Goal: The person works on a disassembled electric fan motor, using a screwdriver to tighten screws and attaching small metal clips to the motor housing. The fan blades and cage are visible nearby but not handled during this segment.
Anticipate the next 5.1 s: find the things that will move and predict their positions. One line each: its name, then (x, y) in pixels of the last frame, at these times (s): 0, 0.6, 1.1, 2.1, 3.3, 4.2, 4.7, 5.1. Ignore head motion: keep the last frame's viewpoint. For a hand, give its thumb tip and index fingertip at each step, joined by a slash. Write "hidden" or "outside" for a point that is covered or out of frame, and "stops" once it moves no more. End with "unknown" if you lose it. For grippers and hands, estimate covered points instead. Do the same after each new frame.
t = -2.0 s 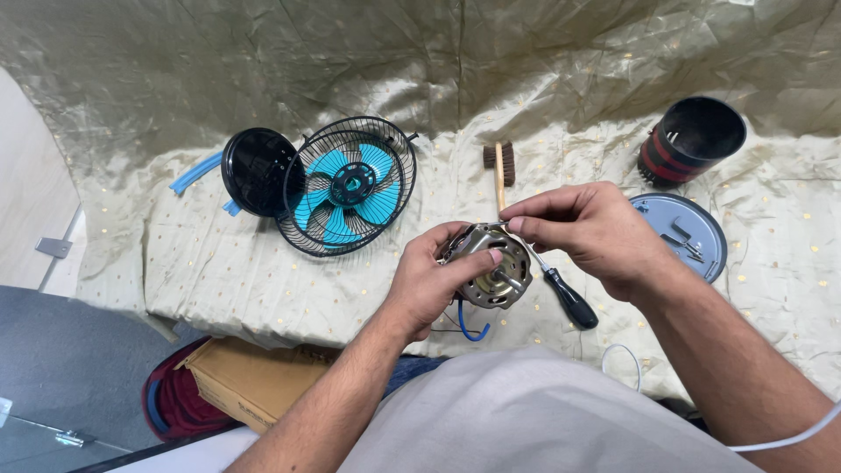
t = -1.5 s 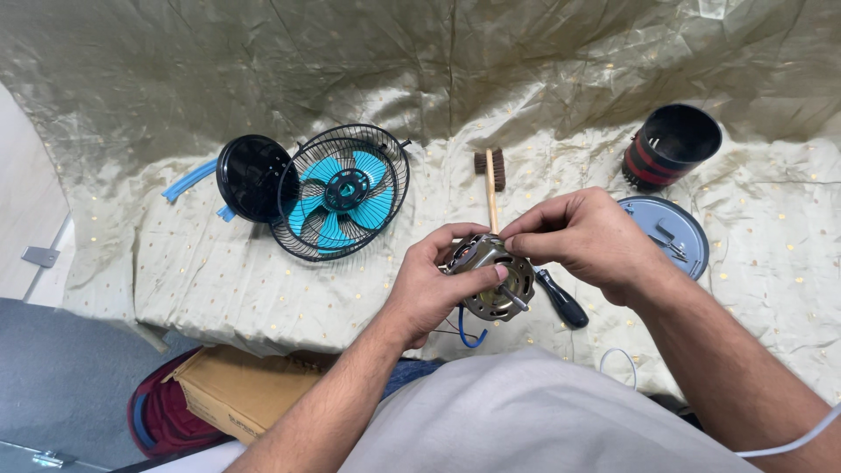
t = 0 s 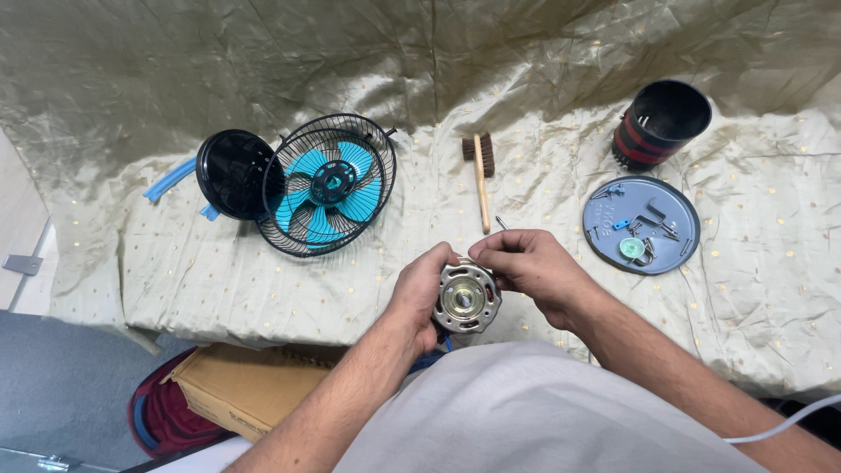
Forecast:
metal fan motor: (465, 297) (453, 287) (454, 292) (459, 294) (468, 273) (480, 244) (470, 250) (469, 254)
green plastic gear: (632, 247) (628, 241) (592, 201) stops
small metal nut: hidden hidden hidden hidden (560, 208) (510, 214) (496, 218) (489, 228)
left hand: (451, 258)/(460, 266) (439, 248)/(447, 258) (439, 254)/(447, 264) (445, 258)/(455, 267) (480, 260)/(465, 222) (502, 258)/(477, 178) (490, 268)/(472, 187) (493, 272)/(474, 186)
right hand: (479, 253)/(475, 259) (622, 247)/(655, 236) (656, 246)/(660, 236) (640, 255)/(671, 226) (572, 212)/(562, 213) (528, 214)/(516, 217) (515, 219)/(501, 211) (505, 231)/(495, 227)

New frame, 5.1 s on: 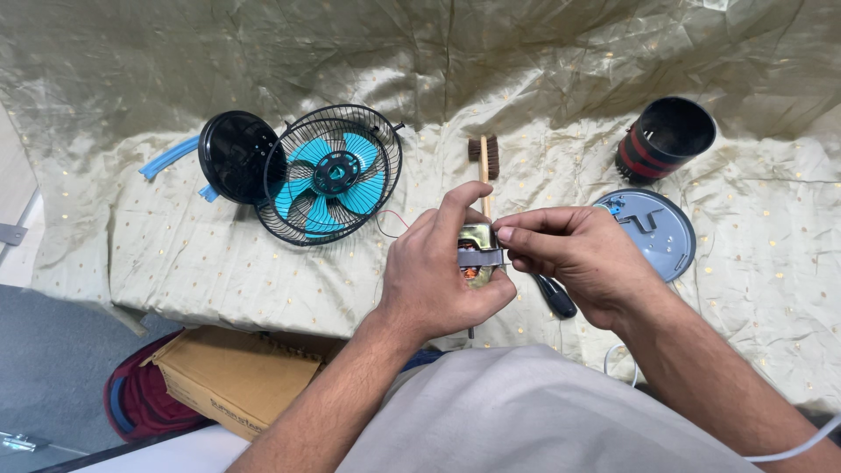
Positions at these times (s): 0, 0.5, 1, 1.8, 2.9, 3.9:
metal fan motor: (476, 256) (476, 258) (475, 256) (472, 252) (466, 243) (462, 237)
small metal nut: (495, 231) hidden hidden (491, 225) (489, 213) hidden
left hand: (498, 276)/(485, 189) (498, 280)/(488, 195) (496, 276)/(487, 193) (492, 271)/(475, 185) (487, 258)/(459, 181) (486, 251)/(453, 181)
right hand: (511, 235)/(500, 231) (510, 235)/(506, 237) (509, 241)/(502, 231) (501, 229)/(500, 228) (494, 214)/(503, 222) (498, 184)/(495, 212)

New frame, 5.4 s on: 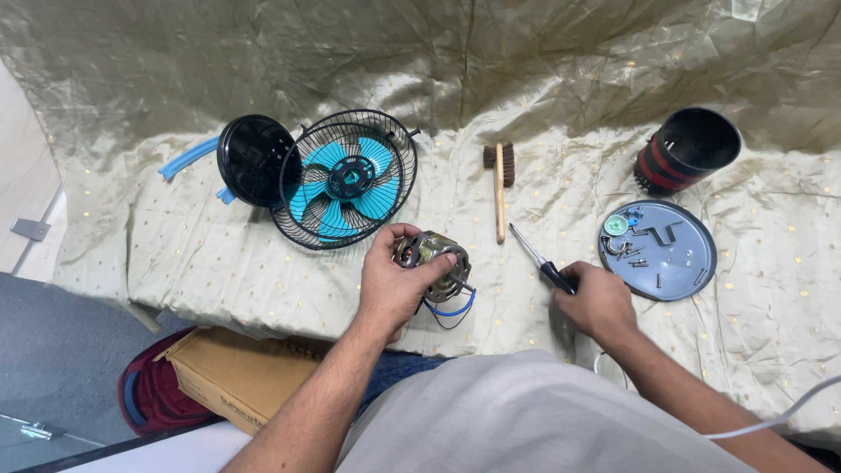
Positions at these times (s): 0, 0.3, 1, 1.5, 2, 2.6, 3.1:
black-handled screwdriver: (548, 268) (541, 231) (529, 259) (522, 262) (523, 255) (519, 256) (511, 251)
left hand: (451, 262)/(421, 235) (459, 253)/(432, 224) (463, 249)/(435, 222) (459, 251)/(433, 226) (455, 254)/(429, 231) (455, 256)/(431, 234) (448, 252)/(424, 230)
right hand: (557, 295)/(565, 277) (553, 261)/(548, 233) (545, 285)/(533, 255) (546, 296)/(551, 267) (549, 273)/(558, 265) (537, 274)/(559, 240) (537, 273)/(559, 254)

